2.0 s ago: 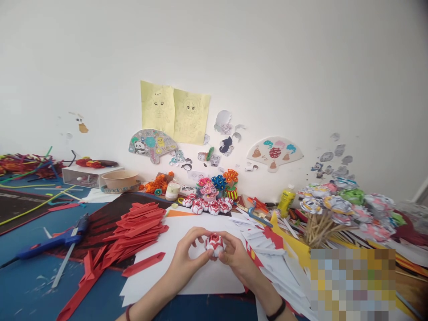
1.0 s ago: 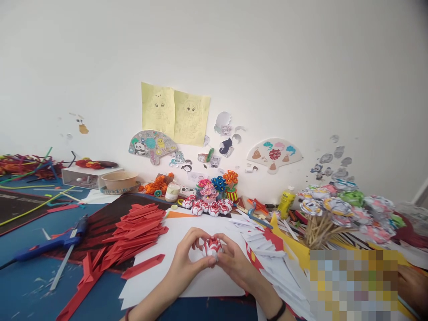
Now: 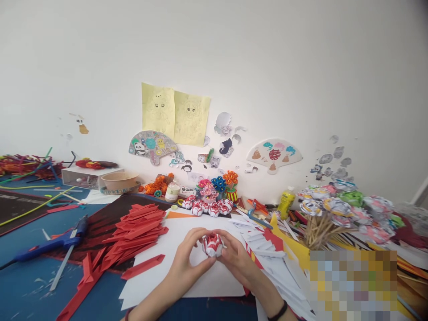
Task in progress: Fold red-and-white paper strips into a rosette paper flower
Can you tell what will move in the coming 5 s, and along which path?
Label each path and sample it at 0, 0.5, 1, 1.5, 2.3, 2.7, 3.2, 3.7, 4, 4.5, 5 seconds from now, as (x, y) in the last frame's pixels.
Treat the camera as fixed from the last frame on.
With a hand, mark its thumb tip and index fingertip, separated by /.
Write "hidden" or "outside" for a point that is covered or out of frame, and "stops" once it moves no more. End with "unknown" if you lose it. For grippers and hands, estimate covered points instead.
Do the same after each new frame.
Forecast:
red-and-white paper rosette flower: (213, 246) (215, 244) (217, 243) (217, 242) (218, 242) (218, 242) (218, 242) (219, 239) (218, 244) (217, 245) (216, 246)
left hand: (213, 256)/(213, 233) (214, 256)/(214, 234) (209, 250)/(212, 247) (206, 256)/(219, 251) (209, 257)/(221, 248) (206, 254)/(220, 242) (205, 255)/(222, 246) (200, 246)/(209, 238) (211, 254)/(213, 229) (213, 256)/(216, 232) (214, 258)/(213, 238)
right hand: (224, 251)/(214, 231) (222, 252)/(215, 231) (216, 257)/(216, 233) (215, 254)/(217, 232) (216, 254)/(219, 233) (211, 252)/(217, 234) (211, 253)/(216, 235) (217, 250)/(219, 228) (224, 259)/(218, 229) (225, 258)/(218, 222) (223, 258)/(214, 231)

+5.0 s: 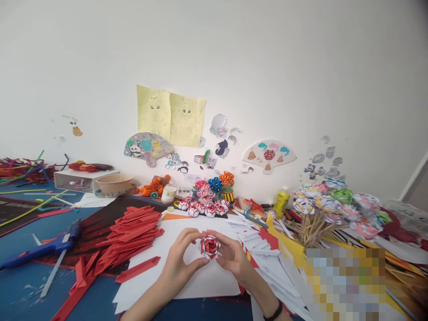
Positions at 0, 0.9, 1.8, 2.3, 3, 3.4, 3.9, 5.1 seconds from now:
left hand: (209, 258)/(207, 238) (206, 257)/(207, 240) (208, 255)/(205, 235) (205, 251)/(204, 234) (203, 247)/(207, 239) (205, 250)/(203, 246) (206, 251)/(203, 249) (208, 251)/(205, 237)
right hand: (217, 257)/(209, 231) (215, 260)/(210, 233) (213, 253)/(210, 228) (215, 248)/(213, 230) (212, 254)/(209, 234) (211, 258)/(209, 236) (209, 260)/(209, 235) (210, 256)/(206, 233)

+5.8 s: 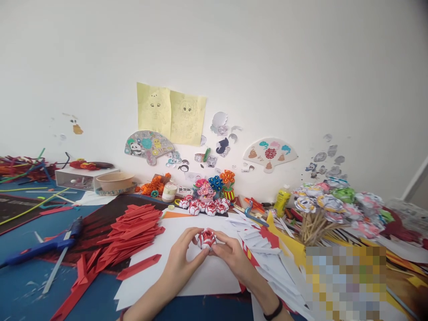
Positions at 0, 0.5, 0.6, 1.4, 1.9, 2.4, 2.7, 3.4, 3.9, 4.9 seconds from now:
red-and-white paper rosette flower: (206, 239) (204, 237) (204, 238) (206, 245) (209, 248) (210, 250) (210, 250) (208, 246) stops
left hand: (206, 247)/(206, 231) (203, 243)/(202, 228) (202, 241)/(201, 228) (206, 247)/(205, 236) (211, 252)/(212, 239) (214, 253)/(212, 242) (213, 255)/(211, 243) (210, 249)/(210, 236) (207, 244)/(206, 231) (204, 248)/(205, 251)
right hand: (214, 244)/(208, 228) (215, 242)/(210, 227) (216, 240)/(212, 232) (211, 246)/(214, 247) (217, 246)/(219, 252) (220, 248)/(220, 254) (219, 248)/(219, 253) (215, 244)/(205, 236) (216, 247)/(207, 232) (210, 253)/(207, 236)

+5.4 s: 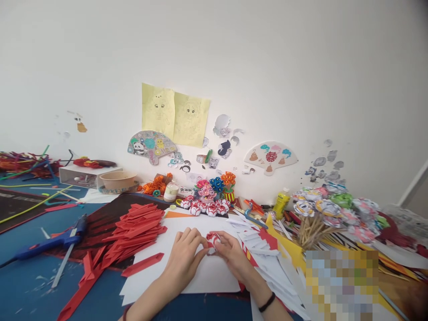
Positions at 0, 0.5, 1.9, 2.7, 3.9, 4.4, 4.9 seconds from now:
left hand: (205, 246)/(206, 250) (205, 246)/(206, 252) (208, 246)/(208, 237) (210, 248)/(206, 241) (206, 250)/(206, 237) (207, 251)/(213, 238) (204, 247)/(212, 229)
right hand: (217, 242)/(212, 233) (216, 245)/(209, 238) (217, 249)/(210, 231) (213, 252)/(209, 233) (211, 253)/(213, 230) stops

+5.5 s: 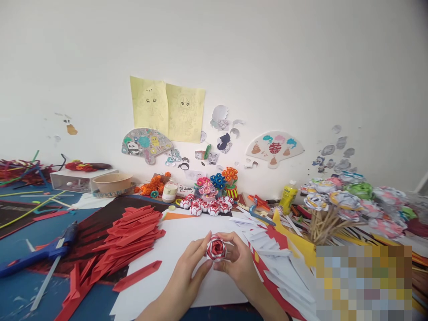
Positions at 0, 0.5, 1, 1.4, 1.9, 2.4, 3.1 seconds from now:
left hand: (211, 261)/(216, 234) (209, 256)/(211, 232) (207, 259)/(213, 242) (206, 260)/(213, 242) (203, 260)/(211, 243) (208, 260)/(214, 236) (205, 259)/(212, 240)
right hand: (211, 268)/(218, 241) (210, 276)/(223, 246) (210, 280)/(223, 248) (209, 278)/(213, 243) (209, 280)/(213, 243) (211, 274)/(214, 242) (211, 268)/(213, 234)

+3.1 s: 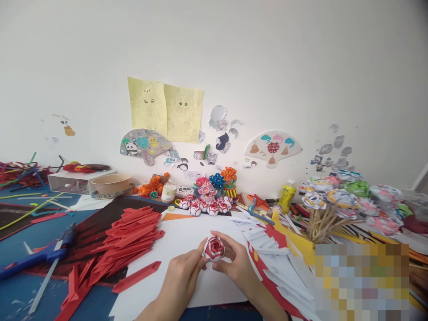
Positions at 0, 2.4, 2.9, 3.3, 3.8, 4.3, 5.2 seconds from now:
red-and-white paper rosette flower: (214, 248) (211, 236) (210, 242) (211, 254) (208, 248) (209, 244) (208, 242)
left hand: (204, 258)/(211, 240) (204, 243)/(208, 223) (202, 246)/(209, 225) (197, 256)/(209, 234) (194, 257)/(202, 230) (199, 253)/(202, 227) (206, 256)/(203, 232)

